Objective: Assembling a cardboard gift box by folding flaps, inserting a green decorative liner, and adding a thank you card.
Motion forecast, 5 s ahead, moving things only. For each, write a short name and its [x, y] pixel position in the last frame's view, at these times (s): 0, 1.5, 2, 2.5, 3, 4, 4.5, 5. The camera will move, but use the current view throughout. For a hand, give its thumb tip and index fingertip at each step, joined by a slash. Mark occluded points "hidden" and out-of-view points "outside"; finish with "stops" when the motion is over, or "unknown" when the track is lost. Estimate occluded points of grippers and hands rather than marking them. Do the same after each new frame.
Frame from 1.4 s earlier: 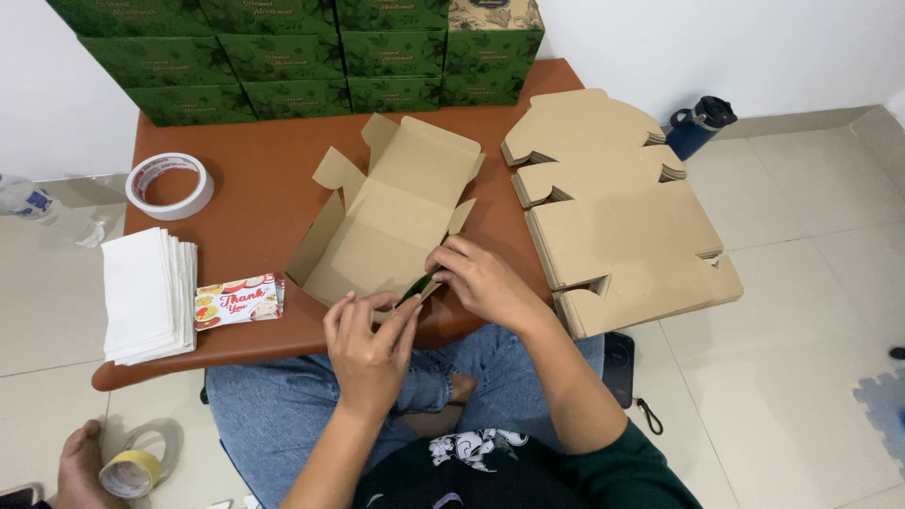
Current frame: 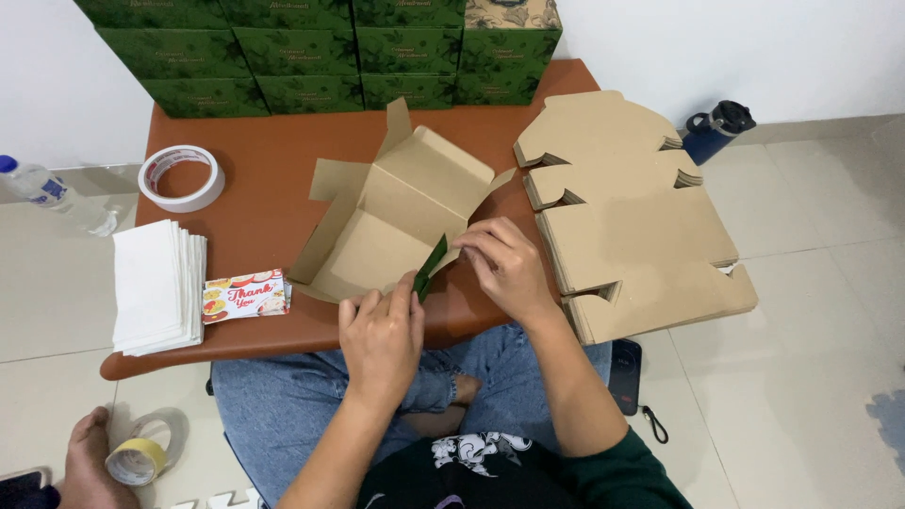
green and kraft cardboard gift box: [396, 226] [405, 221] [404, 218] [401, 216] [423, 218] [428, 208] stops
left hand: [409, 291]/[415, 273] [425, 288]/[428, 278] [423, 287]/[427, 279] [432, 295]/[431, 277] [403, 297]/[416, 288] [392, 254]/[386, 253] [407, 253]/[402, 252] [421, 263]/[425, 231]
right hand: [466, 245]/[456, 245] [453, 249]/[444, 253] [459, 242]/[448, 256] [453, 259]/[437, 267] [452, 299]/[444, 284] [441, 266]/[447, 269] stops

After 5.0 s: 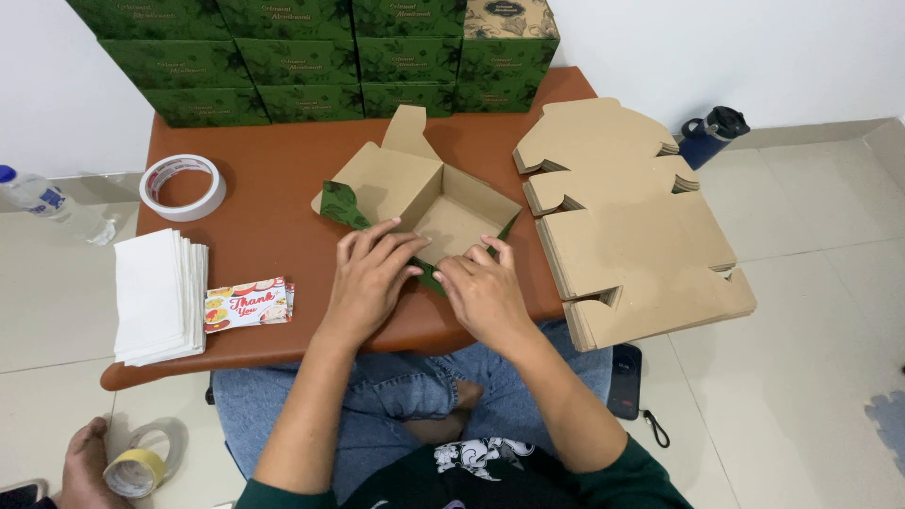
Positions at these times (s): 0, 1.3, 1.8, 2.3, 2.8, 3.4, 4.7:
green and kraft cardboard gift box: [428, 212] [409, 221] stops
thank you card: [246, 303] [246, 303] [251, 301] [254, 304] [253, 308] [298, 308] [407, 262]
left hand: [423, 270]/[426, 239] [377, 313]/[330, 245] [234, 333]/[237, 311] [218, 331]/[234, 316] [228, 329]/[235, 324] [268, 338]/[277, 322] [389, 268]/[386, 271]
right hand: [437, 271]/[443, 276] [454, 290]/[451, 266] [271, 327]/[248, 306] [270, 314]/[256, 312] [272, 312]/[265, 316] [306, 337]/[314, 311] [423, 273]/[417, 244]

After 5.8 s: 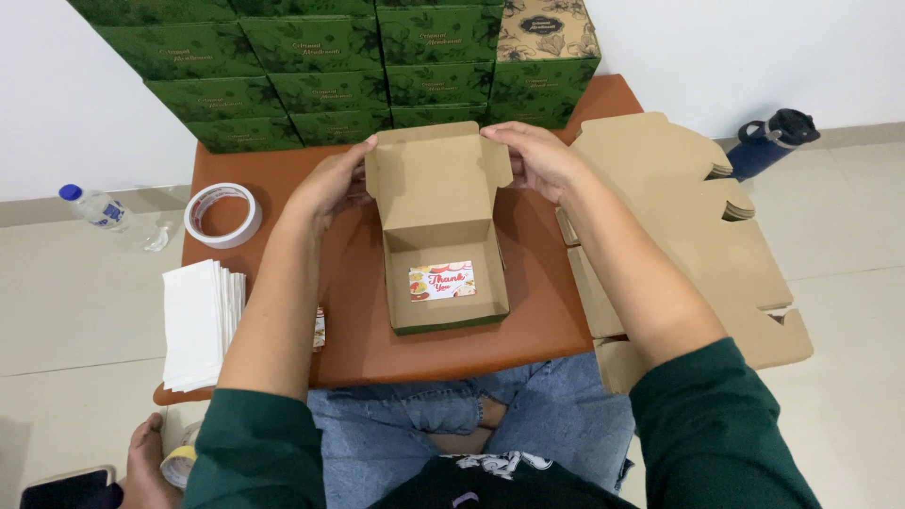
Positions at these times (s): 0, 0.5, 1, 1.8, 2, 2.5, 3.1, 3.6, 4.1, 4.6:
green and kraft cardboard gift box: [443, 247] [444, 261] [446, 298] [444, 288] [445, 284] [446, 279] [460, 266] [584, 91] [559, 13] [549, 0]
left hand: [375, 131]/[372, 154] [386, 242]/[371, 190] [399, 307]/[391, 264] [412, 324]/[416, 292] [416, 323]/[419, 294] [415, 326]/[420, 298] [418, 327]/[397, 282] [524, 155]/[509, 104] [507, 64]/[500, 36] [498, 63]/[483, 66]
right hand: [489, 132]/[487, 132] [487, 214]/[502, 162] [496, 279]/[504, 249] [497, 310]/[487, 291] [498, 307]/[486, 293] [494, 312]/[481, 291] [513, 315]/[517, 271] [632, 152]/[661, 87] [600, 62]/[617, 2] [590, 41]/outside

